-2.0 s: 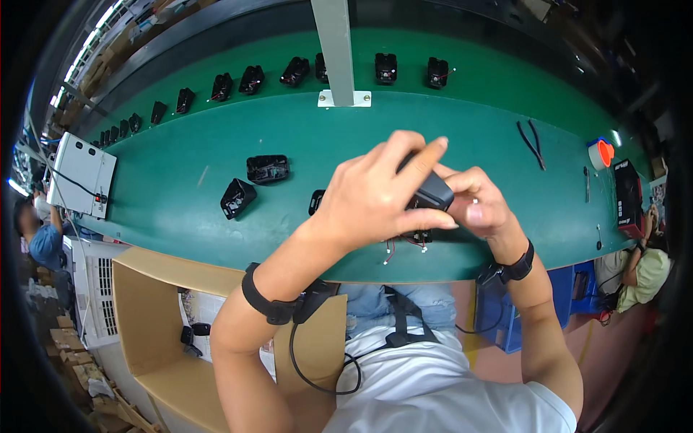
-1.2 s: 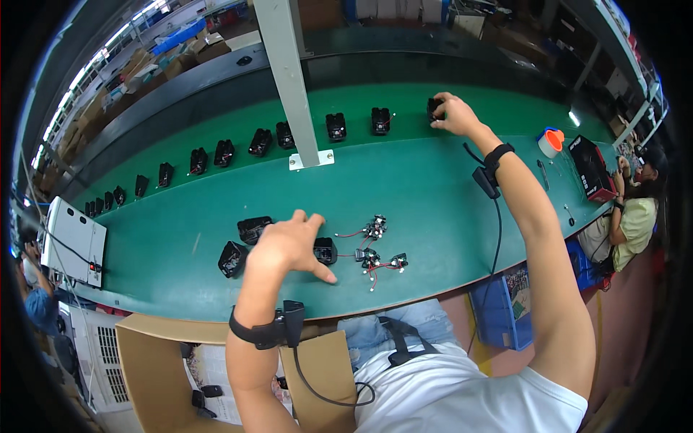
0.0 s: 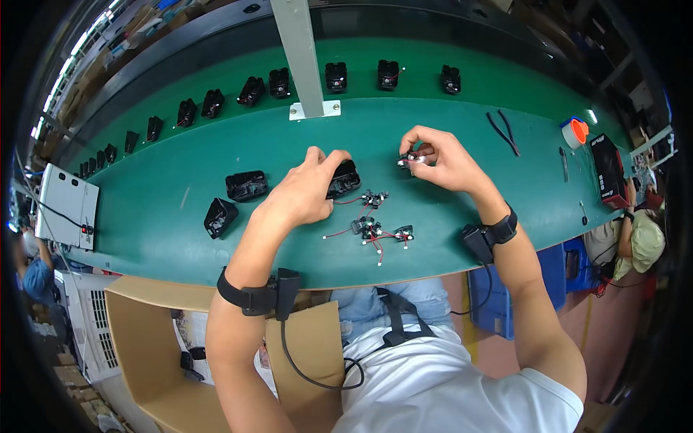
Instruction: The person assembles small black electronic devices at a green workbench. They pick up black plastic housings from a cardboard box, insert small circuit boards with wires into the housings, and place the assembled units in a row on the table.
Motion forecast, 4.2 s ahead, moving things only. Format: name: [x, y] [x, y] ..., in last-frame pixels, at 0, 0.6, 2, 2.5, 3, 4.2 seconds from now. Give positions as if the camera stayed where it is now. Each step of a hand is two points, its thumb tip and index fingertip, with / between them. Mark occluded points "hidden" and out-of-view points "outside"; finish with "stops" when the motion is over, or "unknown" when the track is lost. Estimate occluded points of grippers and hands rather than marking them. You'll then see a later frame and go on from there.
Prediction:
black plastic housing: [342, 179] [352, 180] [385, 181] [386, 175] [406, 160] [416, 168]
small circuit board with wires: [409, 160] [398, 162] [392, 184] [381, 191] hidden hidden
left hand: [333, 205]/[344, 157] [349, 208]/[348, 154] [392, 212]/[383, 149] [392, 210]/[378, 142] [382, 202]/[359, 140] [381, 208]/[368, 139]
right hand: [414, 164]/[409, 156] [402, 166]/[400, 160] [398, 184]/[398, 176] [389, 191]/[390, 185] [379, 177]/[381, 171] [380, 187]/[380, 182]

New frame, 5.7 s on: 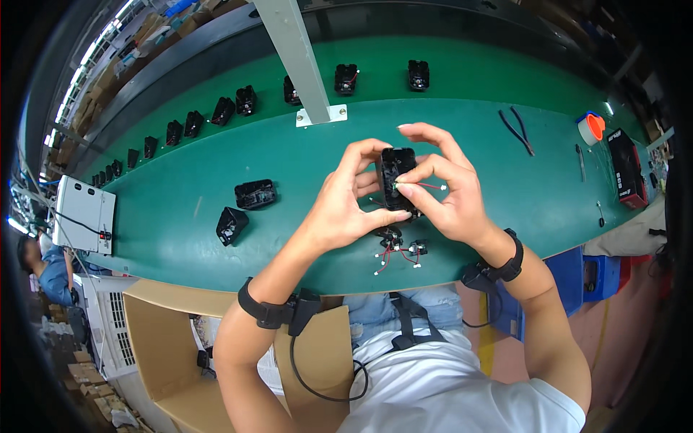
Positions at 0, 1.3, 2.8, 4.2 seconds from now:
black plastic housing: [397, 179] [402, 189] [439, 76] [439, 76]
black plastic housing: [256, 194] [256, 194] hidden [355, 187]
small circuit board with wires: hidden hidden [402, 160] [395, 179]
left hand: [407, 221]/[385, 145] [416, 217]/[385, 154] [375, 176]/[370, 159] [343, 213]/[348, 165]
right hand: [407, 190]/[410, 183] [419, 198]/[392, 195] [411, 167]/[405, 159] [399, 185]/[394, 176]

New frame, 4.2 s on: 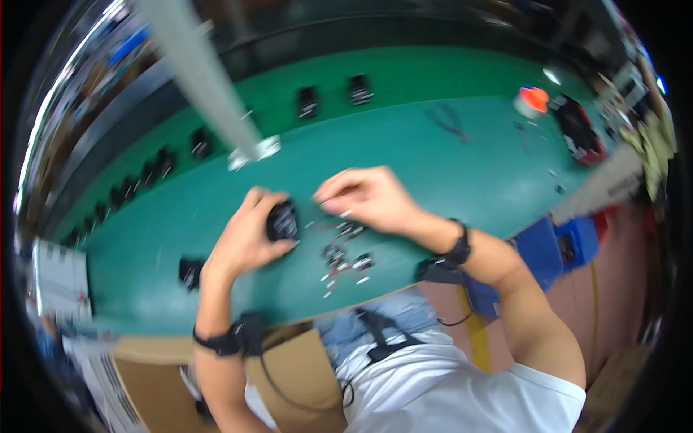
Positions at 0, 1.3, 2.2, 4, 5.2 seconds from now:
black plastic housing: [283, 222] [312, 214] [317, 209] [354, 75] [344, 82]
black plastic housing: [192, 273] [192, 273] [192, 273] [192, 273] [223, 260]
small circuit board with wires: [323, 204] [323, 224] [327, 220] hidden hidden
left hand: [284, 246]/[279, 199] [295, 206]/[313, 190] [302, 201]/[318, 183] [176, 266]/[161, 236] [233, 255]/[224, 241]
right hand: [328, 209]/[321, 201] [334, 224]/[331, 216] [334, 222]/[334, 215] [361, 91]/[355, 82] [296, 230]/[287, 226]

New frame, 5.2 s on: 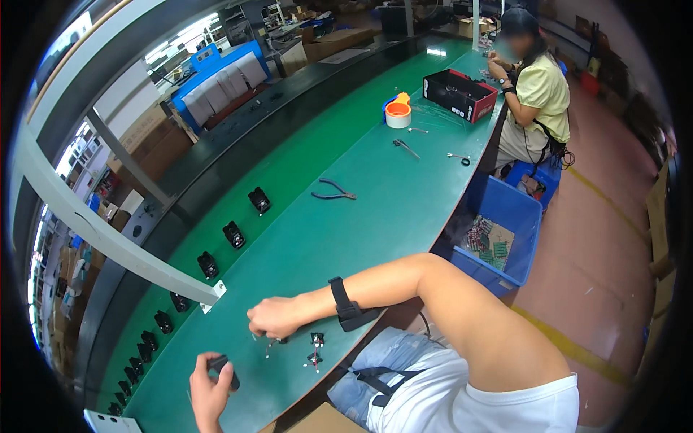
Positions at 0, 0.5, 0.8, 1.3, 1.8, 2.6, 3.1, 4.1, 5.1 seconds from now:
black plastic housing: [223, 371] [246, 327] [252, 333] [243, 331] [241, 329] [247, 331] [233, 328] [249, 317] [246, 320]
small circuit board with wires: hidden hidden [253, 309] [247, 304] [252, 307] [256, 312] [250, 294] [258, 321] hidden
left hand: [229, 366]/[221, 360] [250, 319]/[245, 311] [256, 335]/[246, 316] [247, 329]/[240, 313] [248, 325]/[239, 306] [260, 330]/[244, 305] [256, 327]/[234, 309] [274, 329]/[231, 296] [271, 322]/[230, 308]
right hand: [273, 334]/[266, 333] [256, 313]/[245, 308] [257, 315]/[254, 307] [250, 299]/[251, 299] [256, 306]/[251, 302] [258, 310]/[255, 306] [255, 292]/[254, 290] [264, 319]/[261, 314] [249, 303]/[250, 319]

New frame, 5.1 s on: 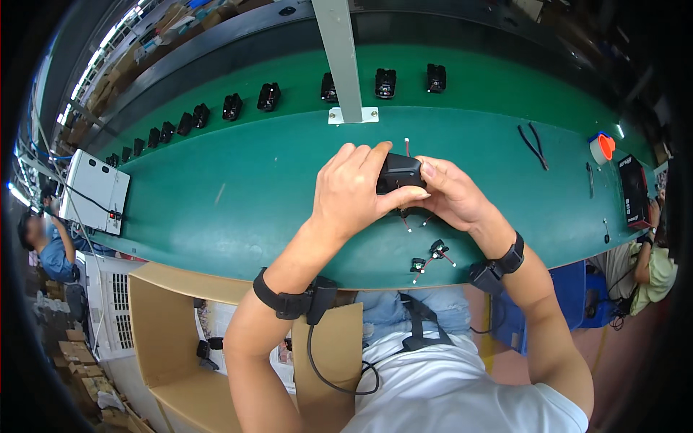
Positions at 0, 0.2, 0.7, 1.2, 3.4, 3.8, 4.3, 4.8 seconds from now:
black plastic housing: [400, 173] [401, 175] [460, 75] [479, 85] [443, 91] stops
bunch of black plastic housings: hidden hidden hidden hidden [324, 354] [320, 352] [326, 328] [330, 326]
left hand: [416, 197]/[387, 145] [409, 198]/[387, 150] [383, 179]/[371, 138] [384, 184]/[378, 150] [302, 362]/[307, 361] [317, 353]/[315, 349] [321, 336]/[327, 315] [331, 324]/[332, 308]
right hand: [423, 161]/[398, 174] [426, 153]/[396, 167] [455, 93]/[462, 84] [483, 99]/[482, 83] [496, 137]/[491, 132] stops

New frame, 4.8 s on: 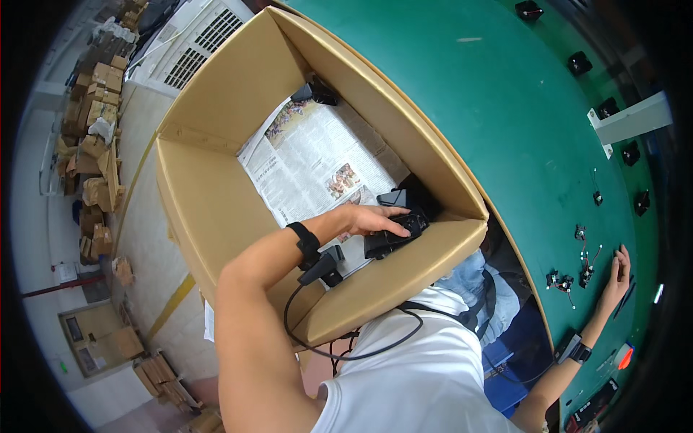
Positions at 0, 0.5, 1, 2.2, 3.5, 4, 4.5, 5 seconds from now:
bunch of black plastic housings: [394, 231] [392, 227] [386, 223] [562, 144] [608, 158] stops
black plastic housing: hidden hidden hidden [567, 163] [600, 201] [601, 228] [600, 232] [600, 225]
small circuit board with wires: [598, 197] [598, 197] [598, 197] [598, 197] [599, 218] [603, 240] [597, 239] hidden
left hand: [407, 233]/[411, 218] [406, 222]/[410, 219] [394, 219]/[402, 223] [560, 154]/[571, 140] [617, 175]/[603, 190] [630, 206]/[601, 217] [632, 208]/[603, 226] [631, 189]/[600, 204]
right hand: [617, 259]/[617, 251] [618, 258]/[618, 250] [617, 259]/[617, 252] [604, 225]/[609, 214] [603, 222]/[601, 216] [603, 242]/[607, 239] [594, 245]/[600, 240] [592, 250]/[599, 236]

